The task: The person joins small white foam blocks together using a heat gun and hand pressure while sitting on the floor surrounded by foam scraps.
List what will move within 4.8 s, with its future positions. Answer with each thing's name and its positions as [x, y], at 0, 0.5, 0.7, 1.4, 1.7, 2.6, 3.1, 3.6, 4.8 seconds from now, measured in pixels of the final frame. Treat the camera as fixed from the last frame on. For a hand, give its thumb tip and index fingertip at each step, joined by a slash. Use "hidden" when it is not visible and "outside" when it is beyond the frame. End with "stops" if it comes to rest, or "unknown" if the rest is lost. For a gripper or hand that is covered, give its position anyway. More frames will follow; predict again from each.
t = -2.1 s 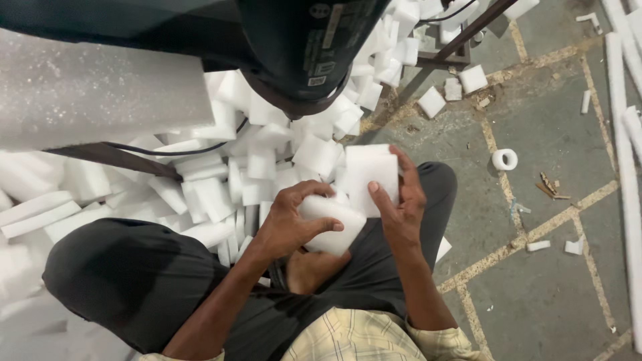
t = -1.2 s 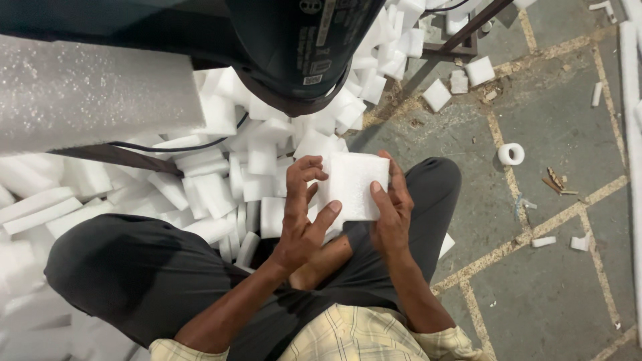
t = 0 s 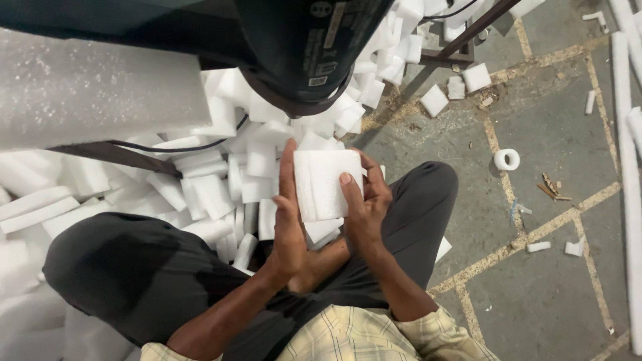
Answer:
white foam corner piece: [335, 183] [313, 114] [307, 110] [336, 195] [350, 196] [353, 185] [329, 149] [333, 115] [289, 134]
white foam square: [303, 186] [282, 118] [285, 114] [314, 190] [317, 190] [319, 187] [287, 153] [289, 120] [254, 143]
left hand: [274, 199]/[289, 145] [249, 108]/[251, 41] [254, 98]/[265, 47] [305, 195]/[311, 155] [305, 189]/[311, 153] [334, 222]/[308, 148] [314, 191]/[265, 128] [310, 166]/[280, 79] [256, 161]/[238, 119]
right hand: [346, 177]/[351, 155] [331, 78]/[335, 52] [325, 79]/[336, 66] [349, 188]/[345, 180] [378, 187]/[367, 175] [366, 184]/[367, 150] [342, 152]/[349, 116] [342, 105]/[356, 62] [301, 130]/[320, 85]

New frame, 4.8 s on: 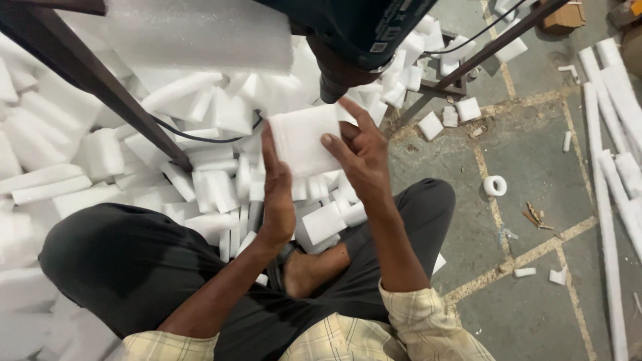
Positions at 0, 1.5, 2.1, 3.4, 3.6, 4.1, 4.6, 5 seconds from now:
white foam corner piece: [311, 140] [334, 163] [386, 237] hidden hidden hidden hidden hidden
white foam square: [279, 146] [308, 160] [363, 233] hidden hidden hidden hidden hidden
white foam corner piece: hidden hidden hidden [393, 172] [392, 170] [384, 177] [367, 189] [369, 205]
white foam square: hidden hidden hidden hidden hidden hidden [321, 207] [346, 202]
left hand: [283, 160]/[267, 125] [277, 140]/[308, 131] [257, 133]/[277, 142] [308, 160]/[306, 164] [328, 198]/[329, 173] [319, 199]/[324, 172] [323, 230]/[327, 181] [342, 235]/[349, 170]
right hand: [322, 138]/[340, 101] [351, 166]/[361, 133] [381, 213]/[372, 201] [416, 173]/[401, 169] [412, 169]/[401, 167] [404, 176]/[394, 164] [380, 191]/[380, 164] [379, 209]/[384, 176]

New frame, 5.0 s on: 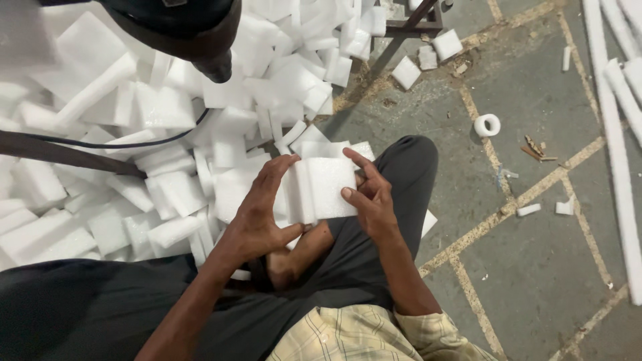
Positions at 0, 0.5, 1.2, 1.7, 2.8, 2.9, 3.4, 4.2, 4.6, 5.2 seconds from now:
white foam corner piece: [332, 188] [332, 186] [306, 178] [292, 168] [275, 169] [275, 180] [321, 180] [316, 163] [298, 110] [292, 115]
white foam square: [300, 193] [296, 189] [273, 180] [249, 173] [246, 167] [246, 179] [284, 176] [268, 168] [239, 113] [251, 123]
left hand: [302, 228]/[296, 156] [294, 226]/[292, 152] [295, 198]/[260, 141] [211, 187]/[233, 127] [247, 178]/[248, 135] [212, 179]/[250, 144] [284, 188]/[270, 139] [283, 208]/[250, 147] [265, 157]/[220, 98] [269, 170]/[243, 111]
right hand: [342, 191]/[346, 151] [342, 188]/[343, 153] [314, 184]/[323, 146] [301, 173]/[308, 132] [286, 172]/[294, 159] [281, 181]/[286, 154] [331, 208]/[339, 172] [332, 161]/[327, 123] [314, 108]/[311, 68] [309, 107]/[300, 73]

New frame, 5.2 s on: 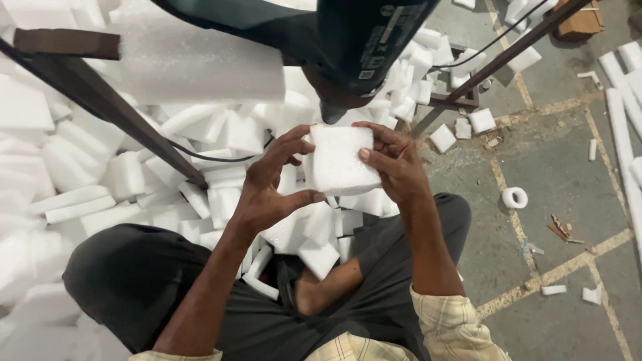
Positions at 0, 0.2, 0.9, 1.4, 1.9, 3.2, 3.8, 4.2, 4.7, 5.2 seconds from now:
white foam corner piece: [347, 158] [341, 166] [342, 173] [331, 172] [347, 149] [377, 266] hidden hidden hidden hidden
white foam square: [313, 160] [312, 165] [314, 180] [308, 187] [321, 152] [354, 280] hidden hidden hidden hidden
white foam corner piece: hidden hidden hidden hidden hidden [356, 198] [356, 198] [352, 208] [327, 188] hidden
left hand: [324, 200]/[311, 150] [304, 174]/[306, 154] [315, 195]/[309, 152] [314, 202]/[291, 167] [311, 178]/[309, 152] [286, 208]/[273, 186] [288, 225]/[278, 201] [295, 242]/[284, 194] [283, 224]/[284, 207] [281, 220]/[285, 212]
right hand: [361, 154]/[356, 126] [357, 163]/[354, 134] [359, 160]/[363, 143] [361, 160]/[350, 141] [357, 176]/[348, 163] [378, 242]/[367, 233] [364, 203]/[377, 177] [361, 210]/[359, 198] [369, 178]/[378, 174] [338, 199]/[345, 199]

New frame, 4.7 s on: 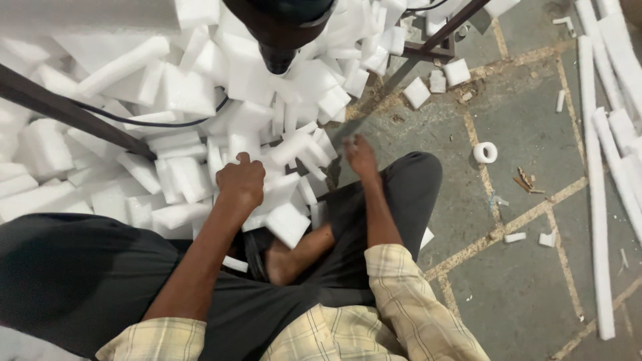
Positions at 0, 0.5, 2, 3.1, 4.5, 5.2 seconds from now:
white foam corner piece: hidden [310, 161] [326, 160] [316, 158] [330, 155] [308, 152]
white foam square: hidden [267, 182] [260, 160] [263, 137] [305, 192] [261, 172]
left hand: [252, 190]/[252, 172] [249, 186]/[253, 177] [248, 130]/[257, 125] [281, 152]/[275, 142] [324, 206]/[304, 172] [268, 182]/[248, 147]
right hand: [345, 138]/[354, 133] [312, 161]/[320, 160] [337, 154]/[345, 136] [330, 153]/[327, 153] [343, 170]/[346, 154] [323, 173]/[327, 133]

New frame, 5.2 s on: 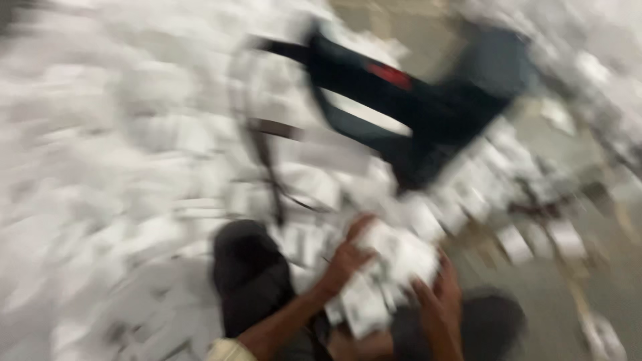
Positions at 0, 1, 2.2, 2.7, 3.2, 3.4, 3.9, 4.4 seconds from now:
white foam corner piece: [412, 258] [435, 279] [443, 228] [421, 269] [442, 277] [442, 279] [452, 283] [442, 253]
white foam square: [378, 244] [409, 265] [421, 217] [401, 258] [413, 265] [414, 265] [424, 257] [412, 227]
left hand: [379, 253]/[379, 225] [407, 273]/[416, 238] [406, 203]/[423, 192] [391, 238]/[408, 237] [421, 261]/[421, 239] [424, 280]/[422, 232] [422, 295]/[433, 227] [414, 264]/[411, 204]
right hand: [418, 278]/[434, 254] [432, 297]/[466, 266] [435, 238]/[467, 215] [415, 281]/[440, 257] [428, 302]/[471, 273] [441, 312]/[469, 277] [464, 282]/[475, 266] [452, 253]/[465, 236]

